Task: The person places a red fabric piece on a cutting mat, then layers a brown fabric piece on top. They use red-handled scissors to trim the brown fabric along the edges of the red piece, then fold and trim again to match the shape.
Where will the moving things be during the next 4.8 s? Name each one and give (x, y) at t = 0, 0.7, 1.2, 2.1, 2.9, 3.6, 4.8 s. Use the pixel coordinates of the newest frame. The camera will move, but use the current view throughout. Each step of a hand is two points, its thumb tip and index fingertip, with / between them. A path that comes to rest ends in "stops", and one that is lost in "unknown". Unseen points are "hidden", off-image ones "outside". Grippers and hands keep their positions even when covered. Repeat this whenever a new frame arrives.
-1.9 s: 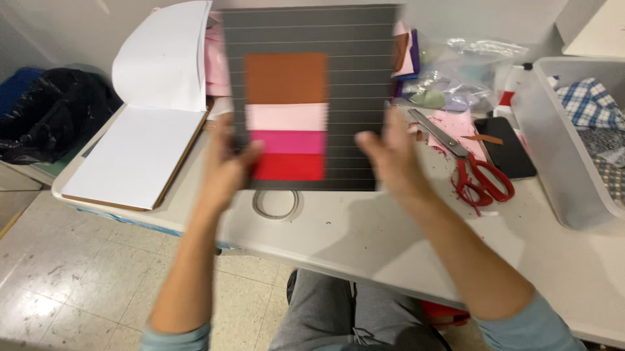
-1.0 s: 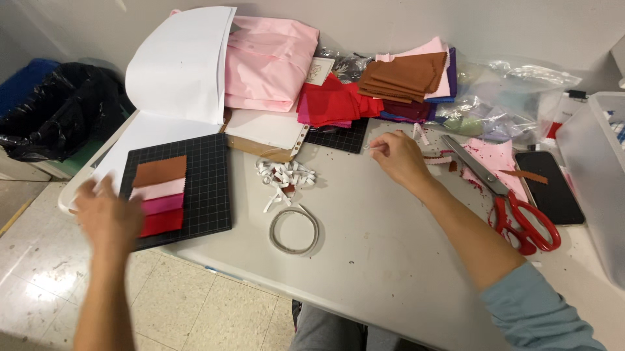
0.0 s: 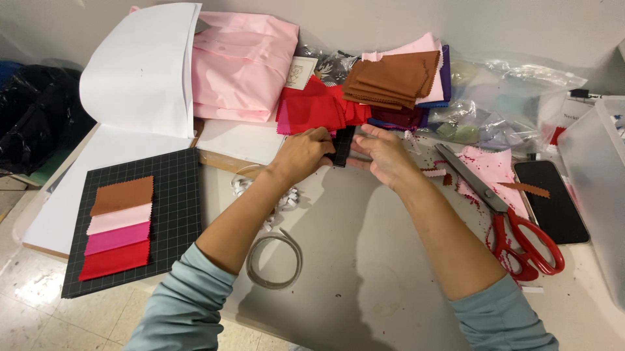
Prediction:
plain black grid mat: (341, 146) (331, 144) (326, 140) (351, 159) (403, 277) (392, 265) (384, 258)
left hand: (329, 164)/(330, 154) (322, 158)/(321, 145) (288, 155)/(302, 134) (337, 196)/(342, 180) outside outside/(388, 343) (380, 292)/(383, 262)
right hand: (357, 140)/(364, 127) (333, 146)/(347, 138) (345, 145)/(347, 143) (417, 139)/(408, 143) (468, 319)/(481, 274) (456, 314)/(466, 276) (413, 304)/(406, 274)

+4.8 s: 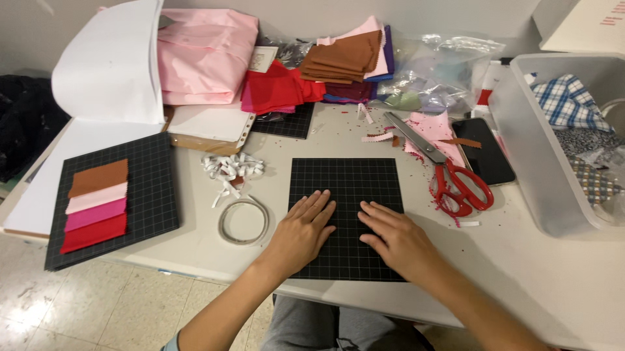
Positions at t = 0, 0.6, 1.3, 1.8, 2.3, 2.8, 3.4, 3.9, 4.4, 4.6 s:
red-handled scissors: (440, 160) (437, 159) (502, 219) (516, 236) (518, 228) (499, 212) stops
small stack of red fabric swatches: (272, 93) (272, 93) (272, 93) (272, 93) (272, 93) (272, 93) (274, 89) (275, 90) (266, 68) (282, 84)
left hand: (334, 227)/(335, 204) (344, 219)/(347, 196) (337, 222)/(344, 199) (339, 224)/(346, 201) (325, 217)/(332, 193) (257, 108)/(267, 96) (259, 104)/(257, 88) (266, 90)/(257, 85) (254, 67)/(256, 68) (268, 85)/(270, 83)
right hand: (363, 236)/(357, 213) (429, 160)/(436, 145) (495, 224)/(497, 205) (511, 243)/(515, 224) (509, 234)/(525, 213) (427, 130)/(424, 126) (296, 99)/(290, 93) (290, 103)/(286, 98) (316, 87)/(317, 76) (301, 81)/(317, 72)

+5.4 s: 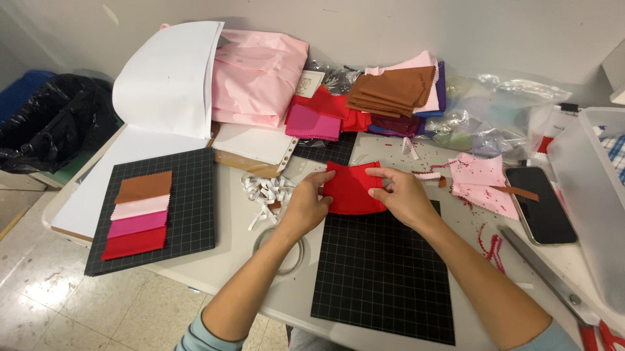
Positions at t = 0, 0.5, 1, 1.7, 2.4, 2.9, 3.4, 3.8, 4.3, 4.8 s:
small stack of red fabric swatches: (353, 188) (356, 187) (356, 187) (354, 187) (350, 192) (350, 192) (353, 189) (351, 188) (358, 227) (360, 238)
single red fabric swatch: (330, 102) (330, 102) (319, 91) (350, 99) (356, 160) (313, 120) (322, 123) stops
left hand: (328, 198)/(332, 172) (331, 196)/(337, 177) (331, 195)/(338, 175) (326, 190)/(335, 175) (346, 166)/(340, 146) (321, 178)/(329, 161) (334, 206)/(340, 190) (335, 209)/(342, 194) (343, 234)/(349, 234) (350, 263)/(350, 259)
right hand: (371, 195)/(366, 173) (366, 187)/(363, 167) (328, 120)/(330, 110) (369, 99)/(364, 94) (368, 162)/(369, 162) (314, 129)/(313, 119) (372, 211)/(370, 200) (369, 205)/(370, 205) (395, 243)/(384, 235) (389, 260)/(386, 258)

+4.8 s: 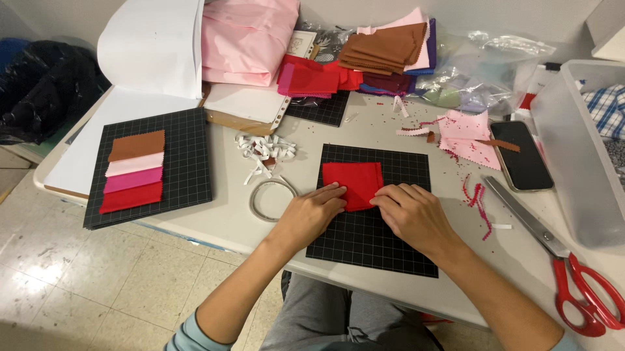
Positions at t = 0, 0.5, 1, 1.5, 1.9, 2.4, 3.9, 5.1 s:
small stack of red fabric swatches: (353, 185) (354, 186) (353, 189) (353, 189) (353, 189) (351, 187) (362, 172) (362, 172)
thin roll of tape: (273, 200) (273, 200) (273, 199) (228, 190) (198, 179) stops
stack of brown fabric swatches: (381, 48) (381, 48) (381, 48) (381, 48) (381, 48) (381, 48) (383, 46) (369, 115)
left hand: (343, 208)/(343, 205) (337, 208)/(335, 206) (277, 224)/(276, 219) (235, 211)/(237, 213) (222, 194)/(218, 189) (325, 230)/(328, 213) (347, 134)/(350, 123) (357, 123)/(361, 105)
right hand: (380, 204)/(377, 203) (377, 207)/(379, 207) (379, 197)/(376, 193) (394, 207)/(390, 198) (384, 195)/(387, 174) (363, 186)/(367, 164) (395, 57)/(396, 51) (382, 128)/(402, 107)

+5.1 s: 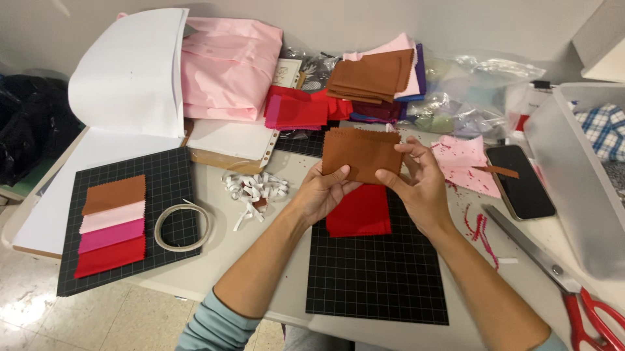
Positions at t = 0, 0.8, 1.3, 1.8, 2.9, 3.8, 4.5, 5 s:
stack of brown fabric swatches: (361, 155) (378, 163) (383, 169) (375, 160) (355, 162) (392, 150) (357, 148) (364, 70)
stack of brown fabric swatches: (366, 76) (366, 76) (366, 76) (366, 76) (361, 73) (355, 159) (379, 186) (414, 188)
left hand: (350, 166)/(352, 146) (362, 179)/(366, 152) (369, 185)/(373, 158) (361, 174)/(362, 151) (354, 169)/(352, 157) (338, 162)/(346, 155) (343, 166)/(349, 158) (345, 63)/(326, 64)
right hand: (378, 173)/(397, 148) (400, 169)/(406, 162) (406, 164)/(411, 158) (387, 176)/(400, 162) (370, 88)/(369, 77) (370, 193)/(366, 183) (401, 185)/(410, 165) (428, 192)/(425, 171)

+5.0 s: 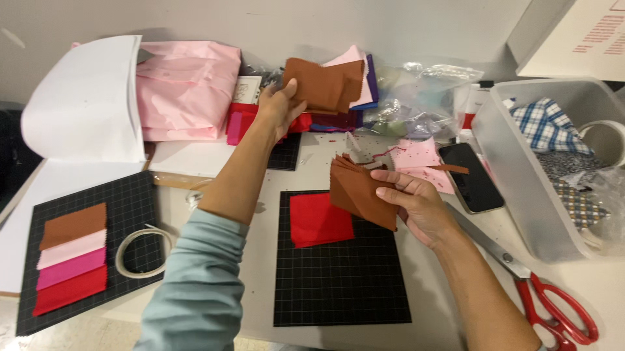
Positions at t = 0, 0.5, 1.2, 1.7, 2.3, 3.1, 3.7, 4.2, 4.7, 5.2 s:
stack of brown fabric swatches: (363, 193) (348, 194) (337, 190) (347, 199) (348, 199) (344, 198) (339, 191) (343, 199) stops
left hand: (294, 79)/(279, 80) (341, 201)/(340, 180) (328, 193)/(323, 173) (336, 203)/(331, 185) (332, 204)/(329, 189) (334, 195)/(323, 207) (316, 186)/(313, 188) (320, 183)/(314, 191) stops
right hand: (378, 195)/(376, 176) (370, 192)/(374, 163) (362, 197)/(374, 168) (358, 197)/(359, 180) (355, 204)/(357, 192) (362, 198)/(364, 189) (370, 184)/(371, 178) (374, 183)/(377, 179) stops

